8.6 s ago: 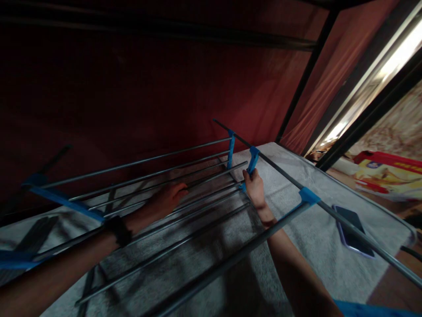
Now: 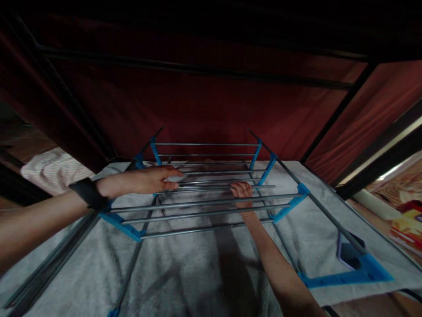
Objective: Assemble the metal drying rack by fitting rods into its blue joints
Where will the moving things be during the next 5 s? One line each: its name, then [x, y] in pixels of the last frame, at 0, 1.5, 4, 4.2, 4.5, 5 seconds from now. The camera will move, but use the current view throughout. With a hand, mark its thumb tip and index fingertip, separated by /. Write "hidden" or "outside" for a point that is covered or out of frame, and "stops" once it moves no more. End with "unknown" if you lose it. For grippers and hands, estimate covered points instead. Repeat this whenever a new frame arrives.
grey metal rod: [210, 187] [208, 169] [211, 173] [210, 172] [209, 172] [203, 169]
left hand: [183, 187]/[186, 177] [200, 168]/[200, 167] [185, 168]/[190, 167] [179, 168]/[180, 168] [174, 170]/[173, 171] [144, 149]/[152, 160]
right hand: [233, 188]/[229, 187] [266, 171]/[277, 161] unknown

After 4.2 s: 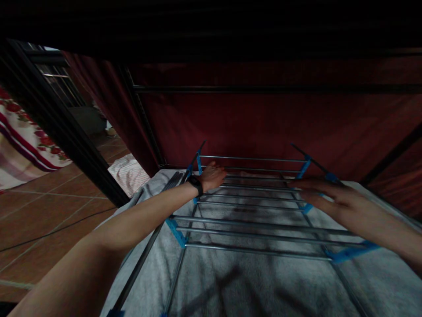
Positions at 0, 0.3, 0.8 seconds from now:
grey metal rod: [254, 187] [253, 187] [246, 182]
left hand: [224, 180]/[224, 180] [219, 181]/[217, 182] [197, 161]/[200, 170]
right hand: [307, 199]/[293, 187] [243, 185]/[238, 179] [242, 184]/[239, 182]

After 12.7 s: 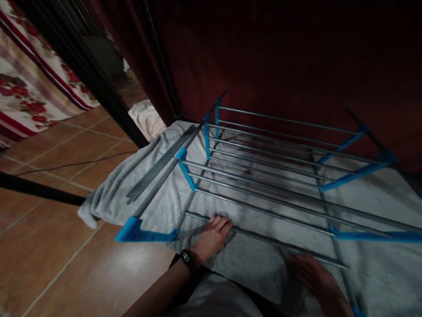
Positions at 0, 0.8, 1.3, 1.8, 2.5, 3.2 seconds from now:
grey metal rod: [264, 239] [255, 235] [260, 235] [263, 236] [260, 233] [255, 229]
left hand: [226, 233]/[233, 227] [230, 231]/[233, 224] [231, 232]/[234, 226] [232, 230]/[230, 227] [231, 228]/[231, 223] [229, 224]/[230, 222]
right hand: [306, 254]/[297, 261] [267, 217]/[263, 209] [266, 247]/[265, 235] [273, 249]/[278, 239] [275, 245]/[275, 238] [275, 243]/[271, 235]

